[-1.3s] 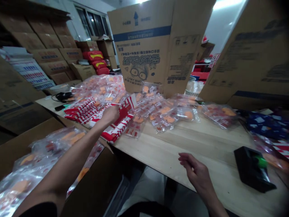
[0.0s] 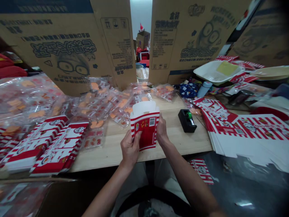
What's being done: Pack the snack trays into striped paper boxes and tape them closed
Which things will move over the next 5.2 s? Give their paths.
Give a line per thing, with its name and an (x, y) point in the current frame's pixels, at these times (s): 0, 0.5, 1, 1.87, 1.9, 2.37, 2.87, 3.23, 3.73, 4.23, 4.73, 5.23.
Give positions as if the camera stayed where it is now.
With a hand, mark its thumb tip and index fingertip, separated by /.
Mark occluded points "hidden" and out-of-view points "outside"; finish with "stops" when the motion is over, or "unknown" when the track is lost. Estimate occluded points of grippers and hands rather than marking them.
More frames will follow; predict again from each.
red and white striped paper box: (145, 127) (148, 126) (144, 128) (140, 162) (139, 163) (138, 167) (137, 171) (136, 173) (155, 122) (162, 125) (163, 126) (158, 128)
left hand: (139, 133)/(141, 130) (144, 140)/(143, 137) (138, 132)/(138, 129) (132, 136)/(131, 132) (132, 136)/(132, 133) (133, 140)/(132, 137) (131, 143)/(134, 142) (131, 153)/(132, 149) (143, 118)/(143, 114) (153, 121)/(154, 118) (156, 122)/(156, 121) (156, 127)/(156, 123)
right hand: (159, 112)/(151, 121) (162, 109)/(155, 119) (154, 117)/(154, 112) (148, 137)/(147, 132) (148, 137)/(147, 133) (145, 141)/(146, 140) (145, 145)/(147, 145) (145, 150)/(143, 150) (193, 120)/(196, 121) (191, 120)/(195, 122) (190, 130)/(192, 132) (160, 123)/(164, 111)

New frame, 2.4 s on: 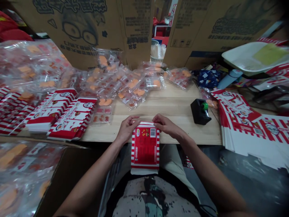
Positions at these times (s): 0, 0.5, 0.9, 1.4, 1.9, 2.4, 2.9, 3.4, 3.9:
red and white striped paper box: (145, 146) (145, 150) (143, 151) (174, 105) (180, 109) (182, 111) (178, 111) (179, 110) (161, 113)
left hand: (142, 121)/(140, 118) (140, 124)/(142, 124) (139, 133)/(139, 129) (159, 98)/(161, 93) (169, 104)/(170, 101) (172, 105)/(172, 104) (172, 111)/(173, 106) (178, 109)/(177, 108) (146, 121)/(156, 120)
right hand: (154, 124)/(155, 124) (154, 127)/(156, 128) (153, 133)/(151, 133) (209, 111)/(212, 113) (207, 111)/(210, 113) (204, 120)/(205, 123) (180, 107)/(182, 95) (176, 112)/(187, 97) (196, 123)/(197, 116)

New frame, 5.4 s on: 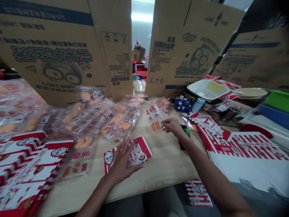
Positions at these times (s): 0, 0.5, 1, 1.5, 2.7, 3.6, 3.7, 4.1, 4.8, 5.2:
red and white striped paper box: (128, 155) (121, 160) (134, 161) (133, 158) (141, 175) (130, 165) (135, 166) (137, 166) (140, 165) (143, 150)
clear plastic snack tray: (156, 117) (159, 145) (175, 145) (183, 144) (192, 183) (164, 164) (163, 166) hidden hidden hidden
left hand: (141, 163)/(136, 141) (154, 146)/(151, 140) (143, 153)/(139, 138) (142, 168)/(140, 136) (139, 190)/(140, 155) (108, 158)/(109, 152) (116, 163)/(115, 154) (111, 160)/(115, 154) (128, 175)/(122, 157) (136, 155)/(133, 143)
right hand: (161, 121)/(161, 123) (170, 146)/(162, 133) (181, 137)/(179, 134) (192, 140)/(193, 134) (199, 167)/(188, 154) (170, 161)/(170, 160) (165, 165)/(163, 160) (164, 165)/(160, 157) (162, 168)/(158, 159) (159, 159)/(151, 149)

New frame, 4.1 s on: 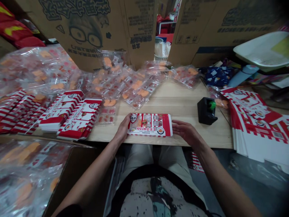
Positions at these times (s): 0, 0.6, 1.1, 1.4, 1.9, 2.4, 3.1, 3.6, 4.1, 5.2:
red and white striped paper box: (149, 125) (153, 124) (157, 104) (152, 109) (151, 110) (151, 112) (154, 110) (156, 109) (155, 114) (154, 112)
left hand: (128, 116)/(132, 114) (141, 129)/(137, 116) (149, 113)/(148, 103) (148, 105)/(146, 100) (141, 112)/(142, 104) (142, 107)/(142, 103) (142, 109)/(134, 100) (142, 105)/(142, 105) (147, 110)/(145, 106) unknown
right hand: (175, 127)/(172, 122) (173, 129)/(170, 123) (173, 112)/(166, 104) (173, 111)/(173, 92) (170, 105)/(162, 100) (171, 109)/(165, 103) (175, 107)/(176, 98) (171, 107)/(167, 107) (171, 112)/(166, 111) (169, 107)/(168, 105)

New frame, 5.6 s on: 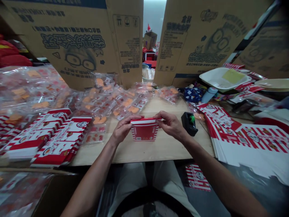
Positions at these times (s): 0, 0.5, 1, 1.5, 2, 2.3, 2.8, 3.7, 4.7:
red and white striped paper box: (144, 129) (143, 132) (143, 132) (143, 132) (144, 134) (144, 133) (146, 133) (146, 133) (164, 131)
left hand: (133, 125)/(139, 118) (131, 126)/(139, 119) (129, 126)/(128, 120) (131, 126)/(129, 123) (131, 126)/(137, 122) (135, 131)/(137, 122) (140, 126)/(138, 124) (135, 127)/(140, 120) (162, 124)/(163, 124)
right hand: (157, 122)/(156, 121) (155, 125)/(156, 124) (155, 125)/(155, 124) (157, 126)/(155, 125) (158, 127)/(155, 128) (161, 132)/(152, 125) (161, 125)/(161, 126) (161, 128)/(156, 125) (196, 123)/(195, 125)

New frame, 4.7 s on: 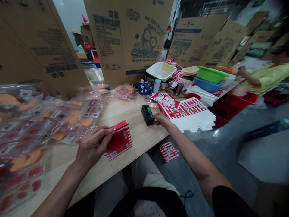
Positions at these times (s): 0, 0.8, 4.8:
left hand: (113, 134)/(115, 133) (112, 136)/(114, 134) outside
right hand: (152, 115)/(153, 117) (154, 126)/(155, 128) (125, 149)/(123, 144)

